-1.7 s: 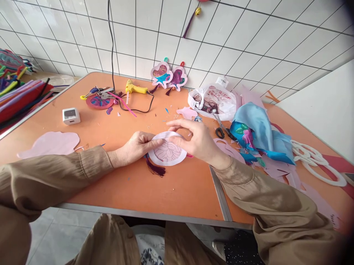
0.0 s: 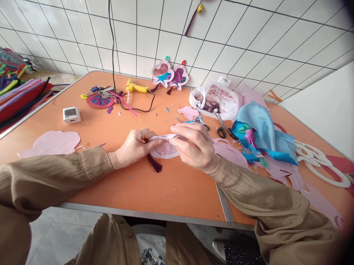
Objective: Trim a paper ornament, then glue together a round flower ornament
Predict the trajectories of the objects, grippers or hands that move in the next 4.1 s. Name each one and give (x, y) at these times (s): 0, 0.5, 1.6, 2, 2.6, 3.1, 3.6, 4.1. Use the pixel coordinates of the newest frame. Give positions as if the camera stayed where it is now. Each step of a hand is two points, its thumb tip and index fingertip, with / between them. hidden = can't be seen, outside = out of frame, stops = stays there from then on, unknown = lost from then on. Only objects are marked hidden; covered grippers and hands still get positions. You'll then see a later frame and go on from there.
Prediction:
round pink flower ornament with tassel: (165, 146) (168, 145) (168, 156) (171, 147) (169, 147) (166, 155) (165, 146) (165, 141)
left hand: (166, 140)/(160, 147) (166, 141)/(156, 149) (169, 148)/(157, 152) (160, 126)/(160, 130) (166, 137)/(155, 147) (167, 142)/(155, 151) (167, 149)/(161, 147) (167, 147)/(159, 148)
right hand: (174, 139)/(169, 142) (173, 137)/(172, 131) (167, 137)/(170, 142) (170, 132)/(175, 139) (173, 130)/(176, 139) (168, 139)/(174, 145) (164, 139)/(168, 143) (177, 127)/(183, 133)

